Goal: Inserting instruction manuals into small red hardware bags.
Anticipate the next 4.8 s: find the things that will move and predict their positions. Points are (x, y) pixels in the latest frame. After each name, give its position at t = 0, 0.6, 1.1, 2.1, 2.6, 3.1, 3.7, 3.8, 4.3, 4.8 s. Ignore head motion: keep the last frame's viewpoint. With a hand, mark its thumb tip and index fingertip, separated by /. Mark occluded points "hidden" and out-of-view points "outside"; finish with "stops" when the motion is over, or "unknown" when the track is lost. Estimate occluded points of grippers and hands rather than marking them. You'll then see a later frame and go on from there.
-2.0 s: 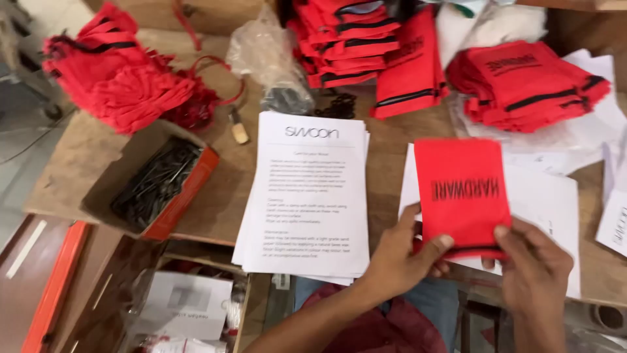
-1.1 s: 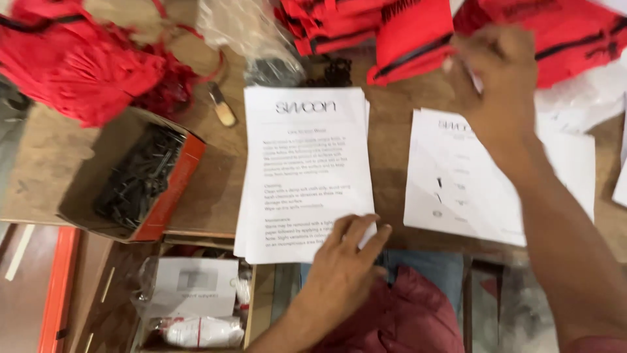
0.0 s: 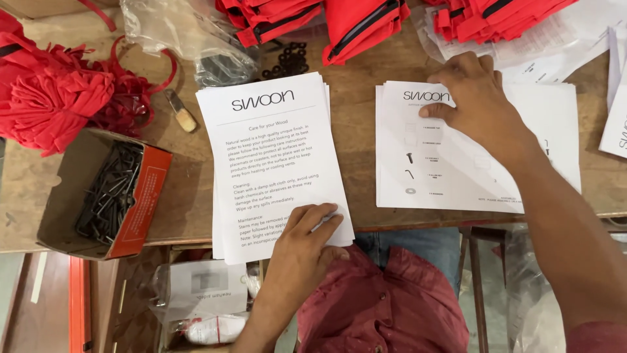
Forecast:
assembly instruction sheet: (470, 152) (444, 150) (442, 152) (501, 145) (394, 168) (383, 171) (399, 200) (400, 197) (470, 104) (426, 157)
wood care sheet: (276, 167) (270, 165) (271, 164) (408, 145) (435, 104) (339, 236) (440, 275) hidden hidden hidden
left hand: (342, 252)/(340, 217) (340, 257)/(333, 221) (351, 237)/(339, 219) (386, 256)/(415, 239) (366, 260)/(372, 247) (314, 228)/(327, 212) (309, 229)/(317, 227) (296, 212)/(302, 207) (326, 147)/(321, 139) (331, 156)/(311, 138)
right hand: (421, 116)/(431, 85) (443, 108)/(439, 108) (439, 108)/(438, 107) (491, 113)/(493, 83) (350, 135)/(346, 129) (441, 108)/(452, 80) (457, 151)/(456, 109) (474, 150)/(471, 98) (552, 108)/(574, 67) (504, 105)/(501, 82)

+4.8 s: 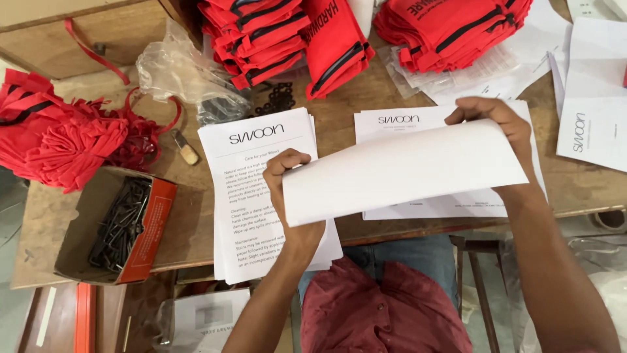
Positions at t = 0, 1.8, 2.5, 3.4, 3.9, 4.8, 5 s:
assembly instruction sheet: (402, 172) (365, 174) (361, 185) (366, 183) (368, 180) (398, 141) (395, 149)
left hand: (321, 175)/(302, 159) (318, 169)/(311, 146) (307, 163)/(307, 155) (307, 161)/(307, 153) (309, 160)/(309, 153) (426, 218)/(415, 180) (416, 224)/(399, 189)
right hand: (465, 126)/(460, 107) (399, 228)/(371, 197) (407, 223)/(369, 206) (362, 158)/(364, 129) (424, 224)/(422, 193) (444, 164)/(448, 147) (445, 176)/(425, 144)

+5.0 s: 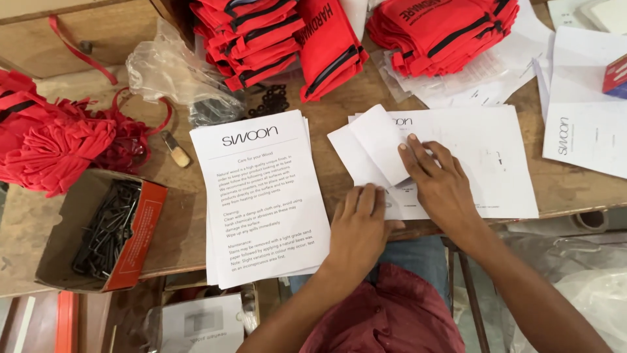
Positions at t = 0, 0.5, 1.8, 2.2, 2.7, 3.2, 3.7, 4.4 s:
red hardware bag: (446, 24) (446, 24) (446, 24) (446, 24) (446, 24) (446, 24) (446, 24) (436, 8)
assembly instruction sheet: (377, 149) (365, 151) (368, 152) (359, 146) (371, 155) (378, 161) (372, 157) (369, 102)
left hand: (400, 224)/(381, 189) (378, 221)/(367, 199) (387, 203)/(373, 202) (400, 197)/(397, 162) (381, 139)/(374, 113) (374, 134)/(369, 100) (362, 135)/(376, 109) (330, 116)/(328, 106)
right hand: (428, 175)/(407, 143) (394, 186)/(373, 163) (410, 179)/(412, 138) (429, 191)/(405, 166) (424, 191)/(408, 164) (401, 163)/(413, 141) (392, 163)/(404, 160) (437, 56)/(431, 48)

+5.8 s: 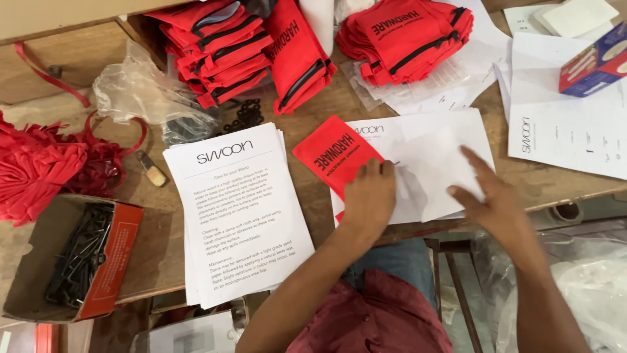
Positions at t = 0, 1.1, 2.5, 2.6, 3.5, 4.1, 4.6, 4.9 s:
red hardware bag: (339, 159) (359, 161) (338, 163) (339, 163) (341, 161) (365, 157) (376, 148) (374, 156)
assembly instruction sheet: (426, 181) (426, 181) (410, 219) (411, 219) (402, 220) (401, 222) (404, 220) (408, 223)
left hand: (387, 183)/(386, 175) (375, 194)/(372, 193) (365, 190)/(360, 189) (367, 194)/(364, 192) (385, 173)/(380, 173) (388, 202)/(399, 192) (355, 174)/(344, 159) (354, 183)/(342, 163)
right hand: (450, 189)/(464, 147) (413, 191)/(408, 188) (434, 236)/(440, 205) (426, 236)/(431, 207) (415, 229)/(418, 206) (408, 226)/(414, 198) (421, 222)/(422, 205) (429, 219)/(441, 205)

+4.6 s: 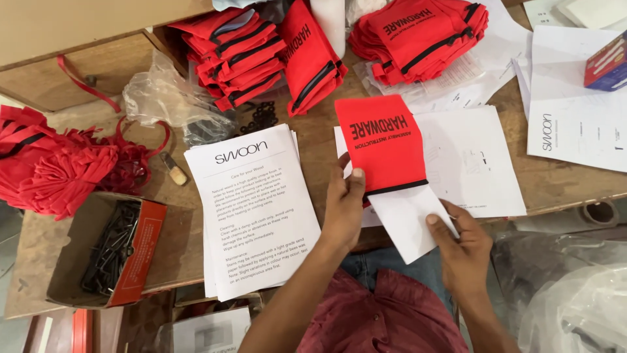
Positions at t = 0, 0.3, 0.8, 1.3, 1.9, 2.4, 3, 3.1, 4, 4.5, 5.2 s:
red hardware bag: (381, 145) (379, 153) (373, 166) (359, 187) (365, 168) (342, 166) (347, 161) (353, 161) (378, 169) (376, 176) (342, 173)
assembly instruction sheet: (411, 218) (416, 220) (421, 219) (418, 227) (414, 220) (398, 227) (403, 216) (406, 218) (422, 210) (427, 194) hidden
left hand: (363, 172)/(353, 157) (362, 180)/(350, 160) (378, 198)/(361, 174) (393, 207)/(383, 187) (362, 196)/(323, 177) (381, 190)/(384, 177) (381, 192)/(384, 173) (386, 190)/(389, 177) (390, 222)/(395, 200) (396, 230)/(399, 208) (351, 206)/(332, 171)
right hand: (430, 219)/(432, 202) (438, 216)/(451, 203) (442, 207)/(451, 195) (429, 209)/(429, 200) (435, 206)/(440, 196) (407, 202)/(405, 200) (422, 229)/(417, 225) (425, 232)/(421, 232) (427, 230)/(433, 226) (419, 215)/(420, 209) (393, 218)/(390, 178)

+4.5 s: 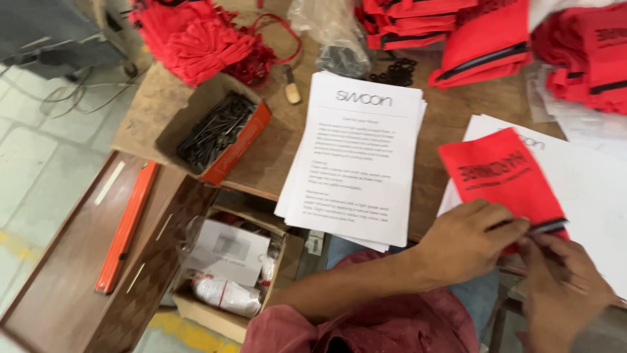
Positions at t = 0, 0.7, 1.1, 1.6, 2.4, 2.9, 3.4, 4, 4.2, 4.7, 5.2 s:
red hardware bag: (502, 184) (484, 162) (517, 62) (476, 34) (493, 61) stops
wood care sheet: (358, 159) (358, 159) (358, 159) (358, 159) (356, 157) (353, 161) (356, 160) (484, 232) (487, 288) (452, 205) (449, 189)
assembly instruction sheet: (578, 196) (578, 196) (578, 196) (578, 196) (578, 196) (555, 203) (549, 201) (568, 227) (534, 232) (544, 256) (548, 247)
left hand: (501, 247)/(525, 227) (476, 200)/(472, 156) (433, 186)/(428, 154) (410, 210)/(413, 187) (399, 237)/(412, 220) (397, 228)/(390, 212) (392, 223)/(394, 212) (455, 275)/(459, 271) (447, 270)/(457, 260) (457, 256)/(459, 243) (447, 240)/(452, 236)
right hand: (524, 245)/(530, 240) (512, 234)/(533, 194) (544, 99)/(539, 122) (482, 40)/(483, 33) (468, 236)/(473, 202) (513, 160)/(527, 130) (546, 143)/(549, 137) (581, 145)/(561, 127) (495, 173)/(492, 171) (524, 196)/(517, 187) (600, 212)/(616, 196)

